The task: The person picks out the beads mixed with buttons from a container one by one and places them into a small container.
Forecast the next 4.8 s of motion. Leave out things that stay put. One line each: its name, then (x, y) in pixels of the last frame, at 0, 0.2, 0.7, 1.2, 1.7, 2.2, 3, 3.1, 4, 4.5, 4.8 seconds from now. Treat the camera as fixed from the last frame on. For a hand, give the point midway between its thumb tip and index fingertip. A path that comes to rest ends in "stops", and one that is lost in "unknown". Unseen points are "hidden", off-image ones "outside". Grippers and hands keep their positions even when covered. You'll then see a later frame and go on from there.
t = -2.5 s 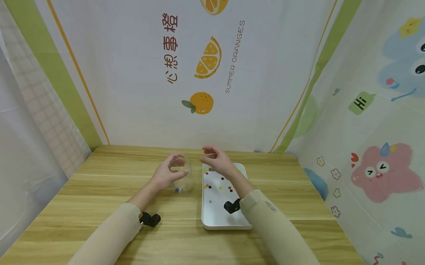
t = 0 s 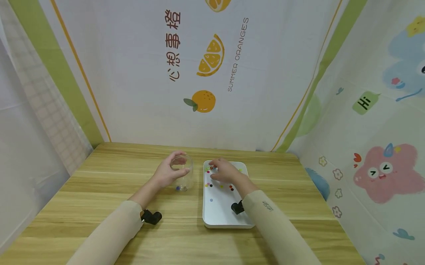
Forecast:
yellow-green bead: (209, 169) (209, 169) (207, 173) (205, 177) (206, 177) (209, 174) (210, 170) (210, 170) (213, 166) stops

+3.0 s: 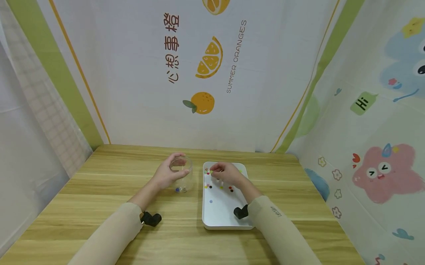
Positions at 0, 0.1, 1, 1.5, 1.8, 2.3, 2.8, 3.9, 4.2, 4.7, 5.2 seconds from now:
yellow-green bead: (209, 172) (209, 172) (212, 167) (212, 166) (212, 165) (212, 165) (211, 165) (203, 156) (197, 156) (189, 157) (188, 158)
right hand: (207, 174) (208, 174) (209, 168) (208, 167) (208, 167) (208, 166) (207, 166) (198, 157) (193, 157) (185, 159) (185, 158)

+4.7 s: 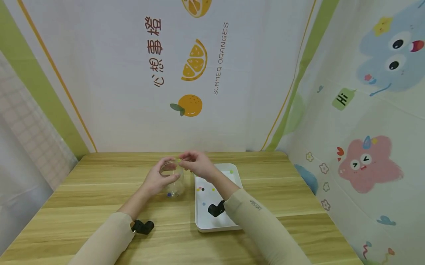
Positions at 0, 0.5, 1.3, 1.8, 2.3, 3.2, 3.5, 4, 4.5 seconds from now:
right hand: (175, 162) (174, 161) (189, 158) (198, 160) (200, 164) (199, 174) (200, 174) (202, 175) (205, 177)

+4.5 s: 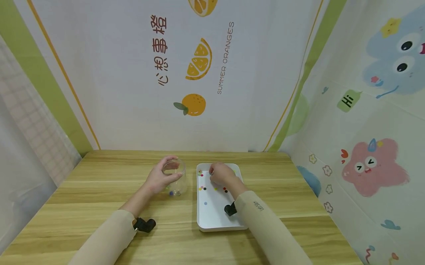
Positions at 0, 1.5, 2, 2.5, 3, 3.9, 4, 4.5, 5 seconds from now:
light blue bead: hidden (213, 171) (213, 168) (212, 168) (211, 166) (208, 163) (208, 162) (204, 160) (201, 159)
right hand: (208, 177) (209, 173) (209, 170) (208, 169) (207, 168) (204, 165) (203, 164) (200, 162) (196, 161)

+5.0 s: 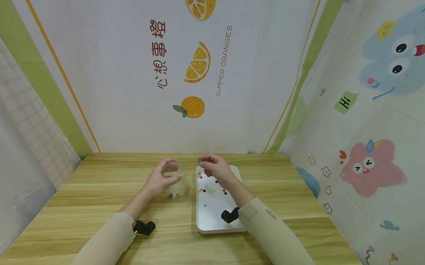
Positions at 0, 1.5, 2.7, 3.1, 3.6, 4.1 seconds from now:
light blue bead: (200, 160) (184, 158) (173, 195) stops
right hand: (195, 162) (179, 161) (189, 159) (203, 161) (219, 159) (233, 160)

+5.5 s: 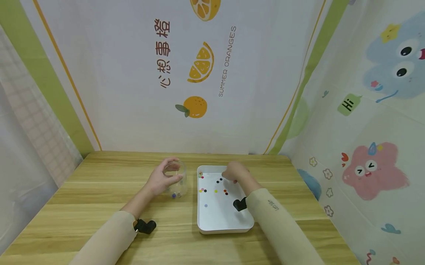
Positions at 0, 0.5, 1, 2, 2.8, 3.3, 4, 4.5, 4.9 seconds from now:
light green bead: hidden hidden hidden hidden hidden (215, 171) (213, 167) (210, 165) (212, 163)
right hand: (224, 177) (222, 178) (224, 178) (224, 180) (220, 181) (212, 173) (208, 169) (206, 167) (207, 164)

